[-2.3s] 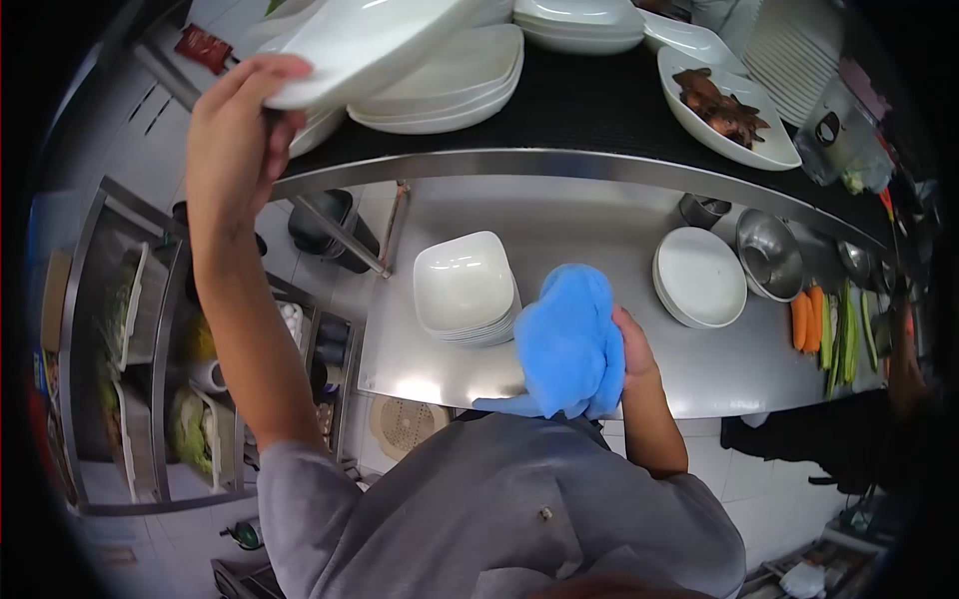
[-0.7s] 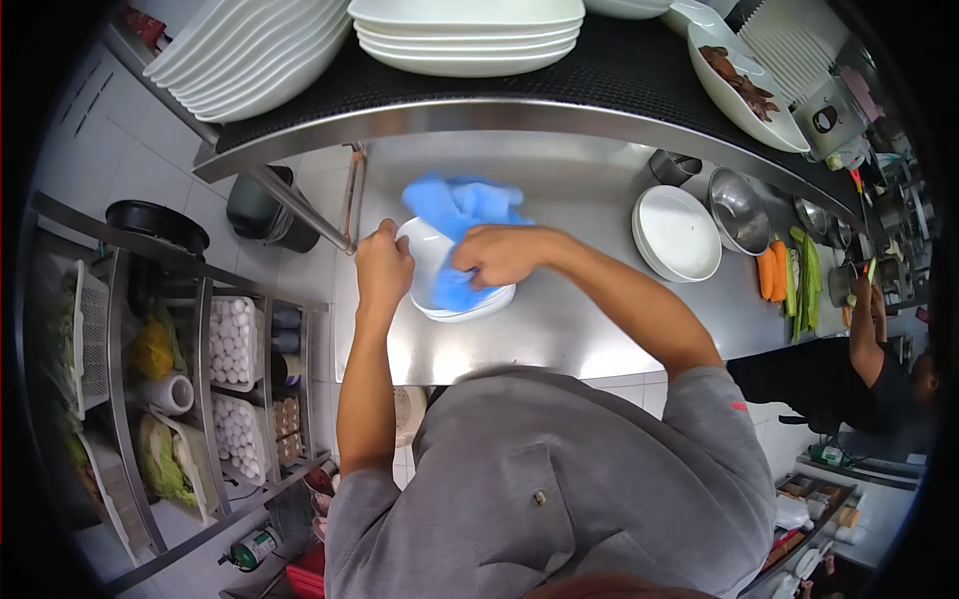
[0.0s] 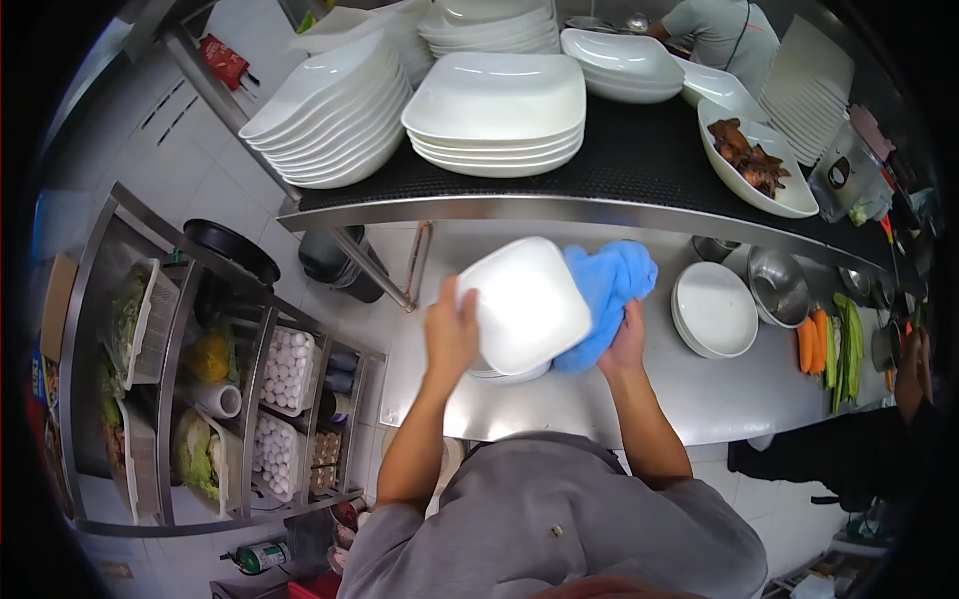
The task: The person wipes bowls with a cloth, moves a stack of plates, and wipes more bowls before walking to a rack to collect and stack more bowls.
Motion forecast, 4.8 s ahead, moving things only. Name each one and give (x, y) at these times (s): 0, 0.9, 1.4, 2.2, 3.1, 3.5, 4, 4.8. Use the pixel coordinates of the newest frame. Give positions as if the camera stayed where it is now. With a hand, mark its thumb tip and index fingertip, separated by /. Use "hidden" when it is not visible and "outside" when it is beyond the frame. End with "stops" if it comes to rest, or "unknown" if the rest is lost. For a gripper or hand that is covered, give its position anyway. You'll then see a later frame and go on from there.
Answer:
blue cloth: (607, 292) (614, 401) (610, 392) (529, 303) (567, 254) (596, 405) (580, 412) (540, 302)
white squarish plate: (523, 305) (463, 162) (498, 88) (481, 106) (481, 106) (481, 106) hidden hidden
white squarish plate: hidden (504, 324) (504, 324) (504, 324) (549, 318) (535, 309) (484, 51) hidden
left hand: (472, 291)/(464, 279) (365, 157)/(327, 106) (426, 86)/(440, 106) (455, 303)/(449, 306) (500, 281)/(494, 281) (419, 224)/(417, 226) (422, 6)/outside (456, 292)/(442, 290)
right hand: (627, 289)/(612, 266) (619, 366)/(613, 373) (631, 352)/(595, 352) (528, 351)/(523, 342) (589, 287)/(554, 276) (620, 354)/(583, 358) (605, 369)/(569, 376) (497, 309)/(498, 291)

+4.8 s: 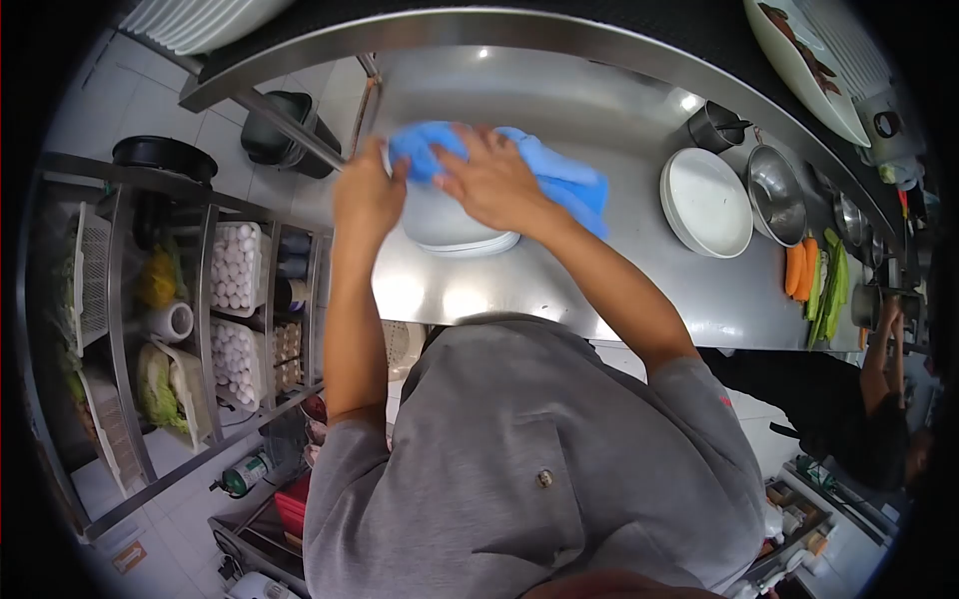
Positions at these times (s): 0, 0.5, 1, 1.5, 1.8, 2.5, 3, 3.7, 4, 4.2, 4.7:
blue cloth: (509, 162) (522, 169) (577, 174) (551, 310) (625, 340) (497, 181) (608, 206) (644, 355) (619, 298) (514, 166) (506, 235)
white square bowl: (454, 210) (456, 200) (456, 166) (577, 174) (608, 211) (601, 218) hidden hidden hidden hidden hidden
white square bowl: hidden hidden hidden hidden (450, 189) (454, 198) (459, 178) (615, 218) stops
left hand: (400, 151)/(384, 149) (408, 182)/(398, 175) (389, 156)/(377, 154) (521, 133)/(506, 125) (575, 182)/(575, 157) (416, 173)/(409, 171) (398, 152)/(387, 159) (585, 171)/(581, 160) (580, 175)/(570, 164) (457, 140)/(457, 123) (420, 162)/(410, 147)
right hand: (454, 170)/(455, 147) (460, 204)/(457, 200) (597, 164)/(591, 132) (583, 244)/(545, 243) (661, 316)/(630, 307) (419, 231)/(437, 195) (650, 188)/(609, 165) (702, 332)/(668, 312) (669, 288)/(641, 266) (505, 207)/(516, 173) (522, 231)/(509, 213)

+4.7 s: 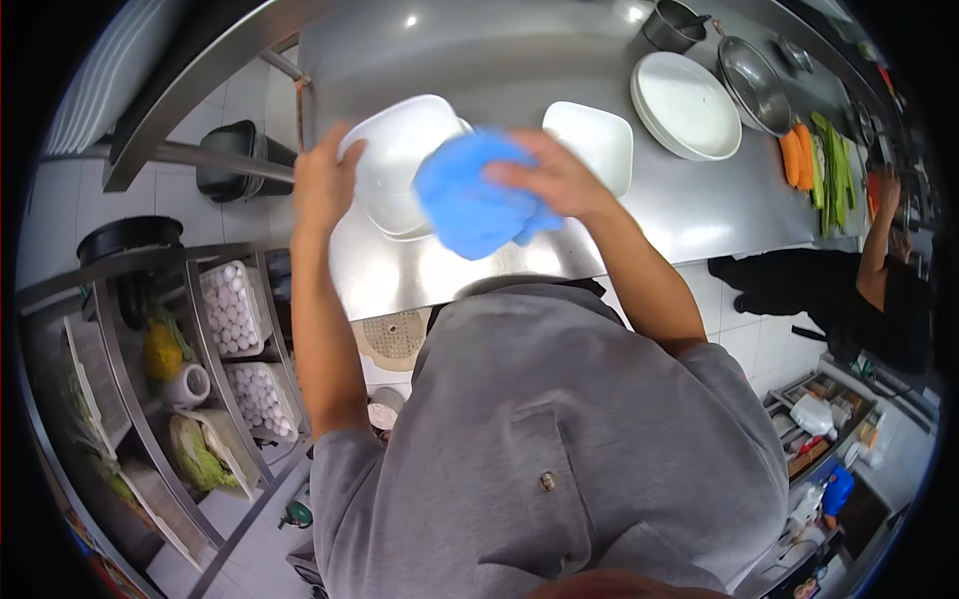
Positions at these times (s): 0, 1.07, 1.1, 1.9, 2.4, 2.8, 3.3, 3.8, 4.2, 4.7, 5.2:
blue cloth: (479, 195) (574, 163) (543, 139) (510, 131) (545, 275) (650, 279) (478, 169) (464, 232) (559, 230) (614, 287) (447, 171)
white square bowl: (399, 162) (618, 152) (618, 152) (618, 152) (618, 152) hidden hidden hidden hidden hidden hidden
white square bowl: hidden (454, 176) (454, 176) (410, 182) (562, 167) (590, 145) (594, 145) (594, 145) (594, 145) hidden hidden
white square bowl: hidden hidden hidden hidden hidden (417, 185) (417, 185) (413, 177) (491, 164) (580, 136) (598, 150)
left hand: (367, 146)/(352, 135) (495, 94)/(481, 86) (458, 99)/(447, 91) (360, 171)/(343, 172) (499, 116)/(481, 99) (551, 103)/(542, 88) (380, 158)/(378, 148) (370, 158)/(363, 154) (444, 131)/(436, 129) (546, 136)/(530, 139) (379, 170)/(366, 160)
right hand: (495, 185)/(475, 169) (590, 174)/(569, 151) (539, 174)/(533, 142) (552, 64)/(508, 68) (578, 153)/(524, 155) (699, 236)/(659, 226) (406, 187)/(417, 141) (491, 206)/(479, 192) (585, 122)/(530, 119) (671, 252)/(626, 253) (409, 207)/(417, 166)

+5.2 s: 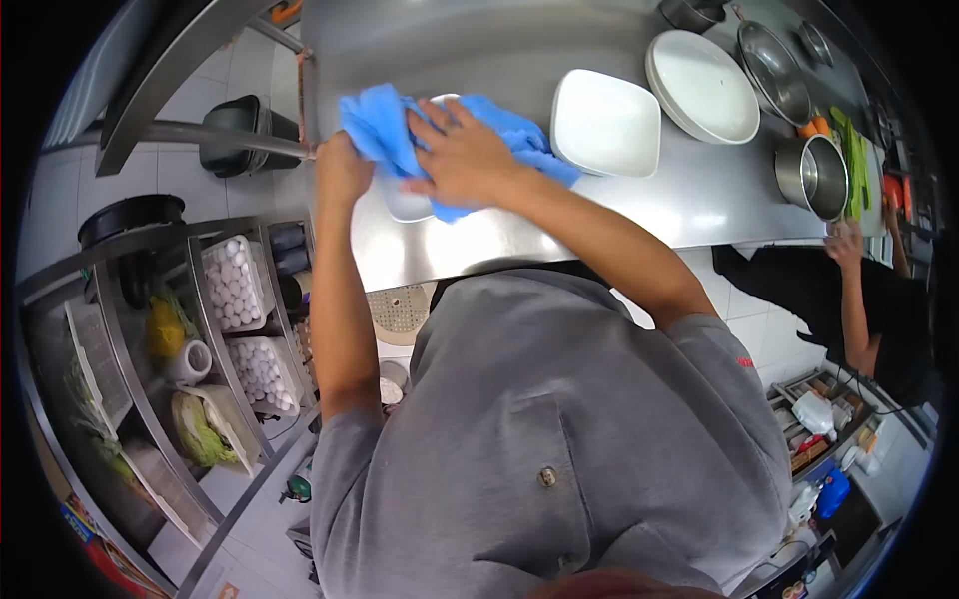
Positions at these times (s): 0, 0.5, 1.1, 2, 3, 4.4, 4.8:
blue cloth: (450, 142) (472, 150) (537, 261) (441, 167) (577, 265) (603, 120) (545, 265)
white square bowl: (420, 168) (399, 152) (575, 109) (611, 120) hidden hidden hidden
white square bowl: hidden hidden (452, 163) (422, 174) (644, 122) (692, 149) (692, 149)
white square bowl: hidden hidden hidden hidden (476, 174) (433, 159) (582, 119)
left hand: (380, 142)/(367, 131) (348, 141)/(343, 142) (523, 57)/(514, 53) (366, 152)/(369, 143) (569, 67)/(567, 55) (381, 123)/(379, 107) (548, 65)/(548, 54)
right hand: (409, 179)/(418, 138) (497, 146)/(474, 140) (554, 178)/(504, 202) (413, 241)/(409, 205) (613, 199)/(576, 213) (622, 140)/(580, 106) (576, 189)/(536, 206)

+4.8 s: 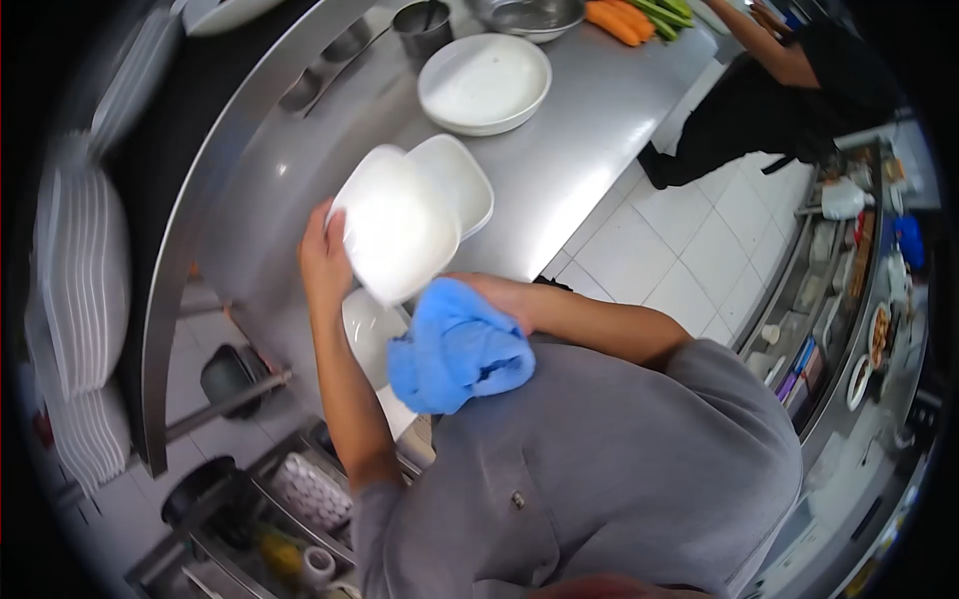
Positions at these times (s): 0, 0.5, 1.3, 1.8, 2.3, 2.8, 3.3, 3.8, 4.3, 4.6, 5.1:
blue cloth: (457, 347) (378, 322) (381, 328) (368, 260) (429, 341) (414, 362) (392, 333) (414, 242) (354, 316) (328, 277) (272, 303)
white square bowl: (394, 225) (436, 181) (436, 181) (436, 181) (436, 181) hidden hidden hidden hidden hidden hidden
white square bowl: (375, 332) (375, 332) (375, 357) (363, 306) (377, 225) (422, 188) stops
white square bowl: hidden hidden hidden hidden hidden (360, 345) (368, 351) (322, 357) (305, 351) (298, 375) (288, 386)
left hand: (341, 213)/(337, 202) (327, 243)/(322, 228) (325, 345)/(319, 340) (317, 324)/(314, 316) (324, 208)/(319, 203) (342, 218)/(328, 208) (348, 345)/(343, 337) (301, 364)/(298, 361) (299, 362)/(290, 356) (289, 381)/(283, 376) (285, 363)/(290, 335)
right hand: (431, 277)/(417, 314) (365, 316)/(359, 305) (370, 294)/(357, 296) (371, 230)/(354, 243) (412, 312)/(401, 318) (390, 342)/(388, 325) (405, 386)/(386, 359) (431, 224)/(401, 209) (367, 351)/(340, 346) (322, 293)/(304, 250) (308, 306)/(281, 287)

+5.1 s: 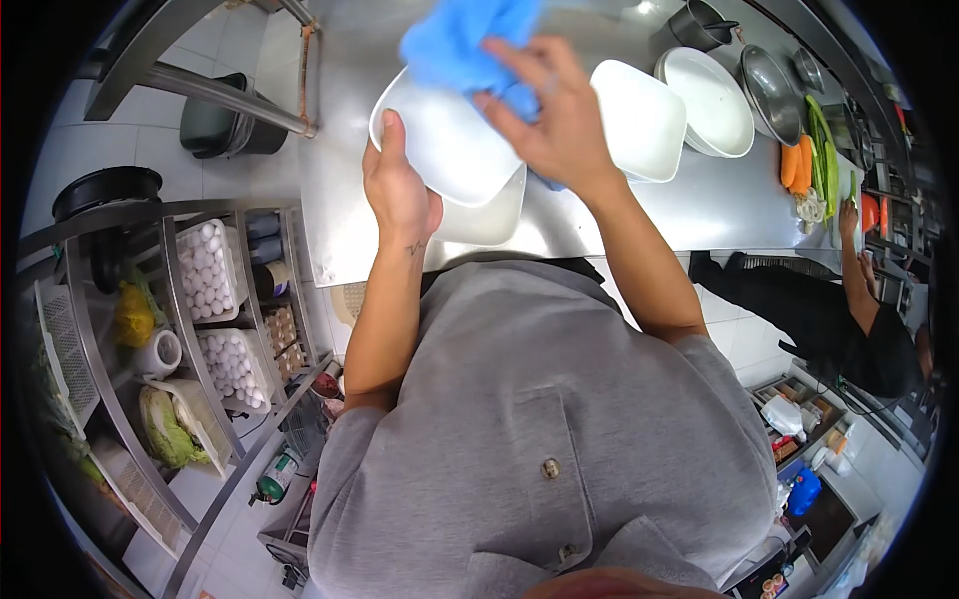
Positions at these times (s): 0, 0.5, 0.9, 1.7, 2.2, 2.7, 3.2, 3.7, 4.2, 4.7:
blue cloth: (477, 48) (469, 98) (470, 56) (455, 116) (460, 143) (450, 154) (452, 147) (463, 159) (463, 171) (468, 184)
white square bowl: (447, 132) (430, 117) (426, 124) (430, 109) (430, 121) (426, 111) (433, 109) (442, 106) (449, 114) (455, 120)
left hand: (389, 113)/(413, 94) (395, 120)/(408, 99) (403, 136)/(405, 104) (400, 130)/(402, 96) (401, 152)/(395, 113) (387, 144)/(380, 99) (391, 148)/(385, 100) (393, 150)/(385, 102) (396, 158)/(390, 110) (401, 158)/(395, 110)
right hand: (501, 90)/(515, 47) (459, 134)/(435, 122) (469, 89)/(448, 77) (452, 126)/(455, 79) (460, 130)/(445, 115) (447, 112)/(444, 98) (450, 98)/(454, 88) (469, 126)/(457, 96) (468, 145)/(450, 113) (465, 160)/(451, 138)

